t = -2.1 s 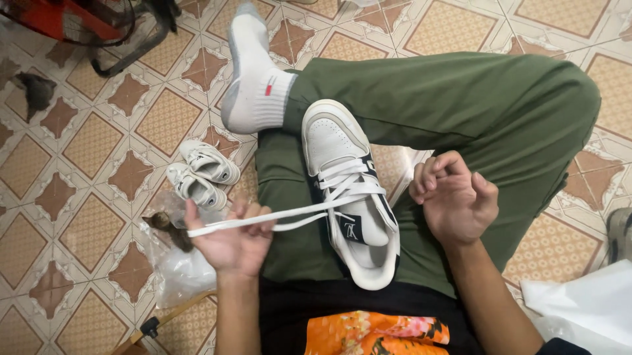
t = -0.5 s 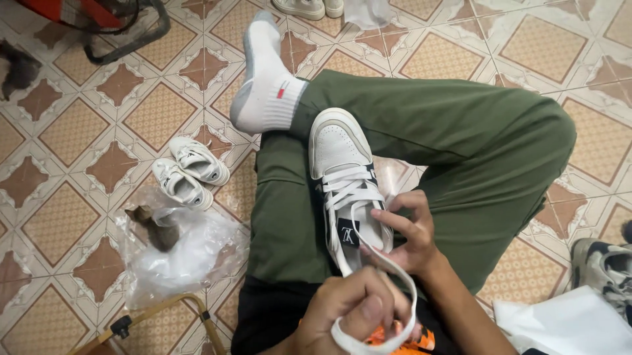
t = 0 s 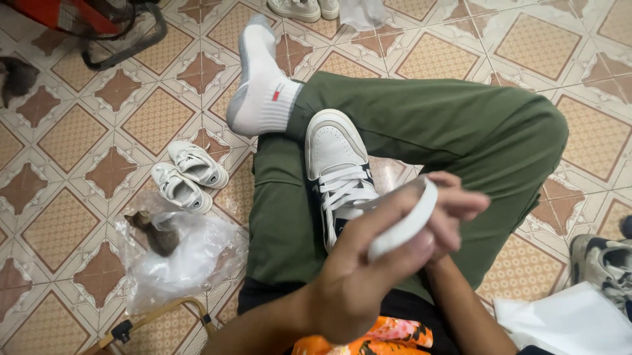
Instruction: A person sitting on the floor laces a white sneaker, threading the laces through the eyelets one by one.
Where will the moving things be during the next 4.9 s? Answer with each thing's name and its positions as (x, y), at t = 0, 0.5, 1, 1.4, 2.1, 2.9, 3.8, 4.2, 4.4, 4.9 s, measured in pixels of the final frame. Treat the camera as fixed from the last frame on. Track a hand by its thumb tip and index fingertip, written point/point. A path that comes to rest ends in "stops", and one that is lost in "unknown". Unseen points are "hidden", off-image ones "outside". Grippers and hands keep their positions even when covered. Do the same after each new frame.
white and navy sneaker: (341, 182) (351, 194) stops
white shoelace: (407, 225) (465, 149) (363, 188) (363, 188) (363, 188) (356, 197) (345, 195) (359, 189) (355, 187) (352, 192)
left hand: (431, 247)/(452, 248) (474, 189)/(484, 155) (389, 207)/(393, 176) (287, 163)/(288, 159) (287, 165)/(290, 165) (290, 166)/(292, 166) stops
right hand: (423, 213)/(427, 186) (504, 191)/(465, 167) (460, 187)/(446, 178) (444, 178)/(431, 176) (396, 206)/(380, 177) (390, 201)/(385, 197) (391, 195)/(383, 187) (391, 190)/(385, 182) (389, 180)/(383, 178) (398, 182)/(381, 169)

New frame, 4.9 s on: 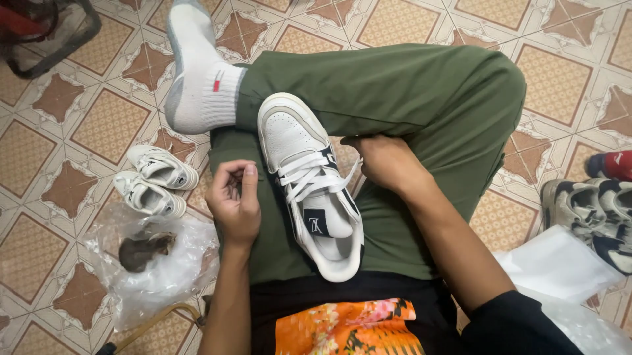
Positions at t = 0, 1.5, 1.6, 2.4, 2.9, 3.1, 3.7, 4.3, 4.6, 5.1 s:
white shoelace: (321, 179) (270, 201) (265, 202) (269, 206) (275, 205) (268, 208) (261, 209) (263, 203) (263, 201) (258, 210)
left hand: (251, 166)/(255, 164) (268, 192)/(266, 185) (278, 202)/(271, 189) (296, 221)/(291, 219) (294, 217)/(281, 197) (291, 217)/(281, 199) (286, 208)/(283, 197) (283, 201)/(276, 198) (285, 200)/(280, 202) (288, 206)/(280, 213)
right hand: (368, 160)/(349, 149) (362, 175)/(345, 151) (362, 171)/(345, 149) stops

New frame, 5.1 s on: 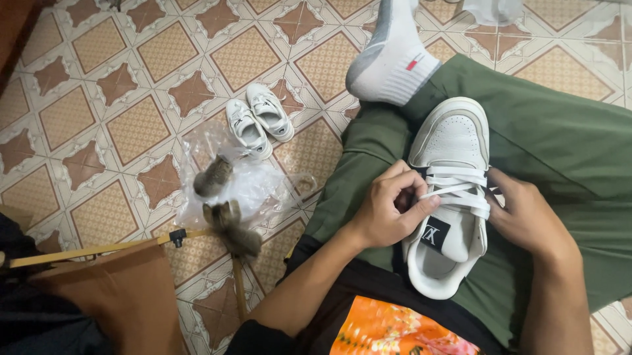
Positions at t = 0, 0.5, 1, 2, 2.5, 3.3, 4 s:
left hand: (436, 201)/(421, 203) (437, 203)/(420, 206) (427, 209)/(423, 206) (430, 204)/(427, 200) (426, 200)/(418, 206) (429, 200)/(419, 198) (413, 195)/(412, 198)
right hand: (487, 202)/(482, 182) (489, 203)/(484, 175) (489, 201)/(483, 176) (494, 181)/(486, 182) (493, 182)/(484, 174) (494, 183)/(483, 177) (490, 186)/(484, 184)

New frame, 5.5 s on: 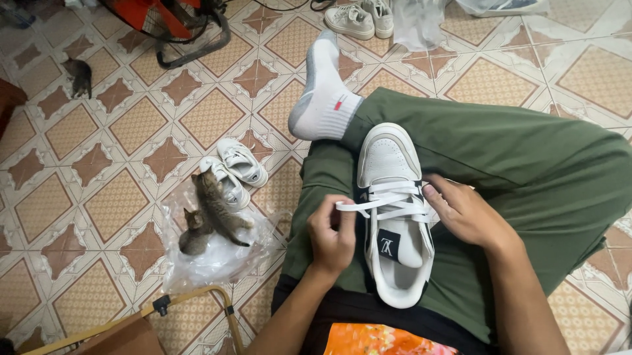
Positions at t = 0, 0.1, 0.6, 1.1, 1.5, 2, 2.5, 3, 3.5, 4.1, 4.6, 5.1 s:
white shoelace: (371, 204) (371, 204) (372, 207) (371, 208) (371, 208) (371, 216) (371, 214) (369, 219) (364, 211) stops
left hand: (345, 200)/(350, 208) (364, 207)/(361, 211) (367, 207)/(365, 213) (362, 211)/(363, 218) (363, 212)/(362, 219) (364, 210)/(362, 226) (366, 212)/(359, 230) (348, 203)/(357, 223) (327, 196)/(342, 215) (363, 207)/(358, 222) (362, 213)/(357, 221) (358, 215)/(349, 221)
right hand: (431, 189)/(422, 188) (430, 190)/(423, 190) (426, 188)/(427, 197) (424, 188)/(429, 199) (425, 187)/(428, 198) (425, 189)/(429, 198) (424, 188)/(427, 196) (427, 189)/(424, 192) (426, 190)/(422, 190) (425, 189)/(424, 193) stops

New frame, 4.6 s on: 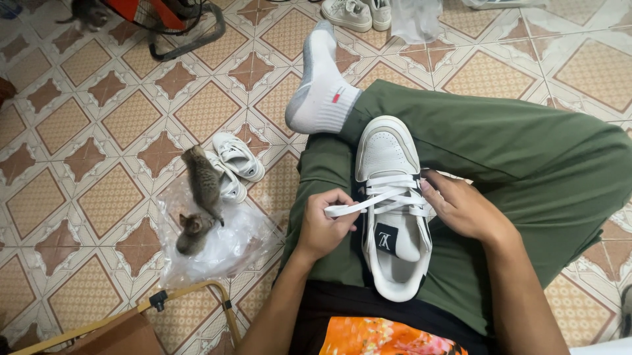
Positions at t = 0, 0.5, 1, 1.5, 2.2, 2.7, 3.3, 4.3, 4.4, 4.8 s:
white shoelace: (362, 204) (361, 205) (357, 204) (362, 208) (359, 208) (359, 207) (357, 208) (353, 215) stops

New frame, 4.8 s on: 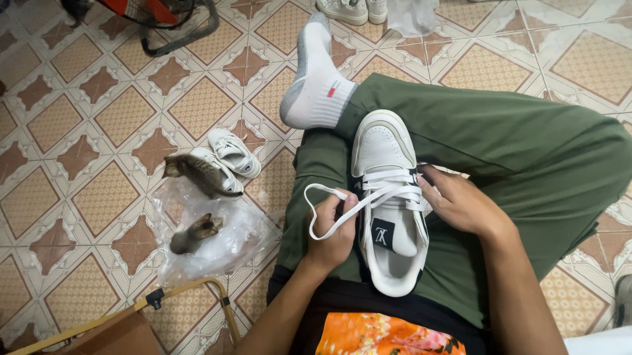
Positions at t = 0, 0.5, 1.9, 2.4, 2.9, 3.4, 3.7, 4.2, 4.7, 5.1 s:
white shoelace: (348, 214) (340, 221) (340, 209) (346, 207) (346, 205) (346, 205) (344, 205) (335, 201) (341, 203) (341, 202)
left hand: (353, 195)/(357, 208) (318, 187)/(333, 201) (342, 189)/(349, 204) (355, 194)/(353, 205) (361, 197)/(354, 208) (360, 197)/(353, 210) (350, 194)/(351, 212) (316, 185)/(329, 199) (364, 201)/(357, 214) (364, 199)/(355, 214)

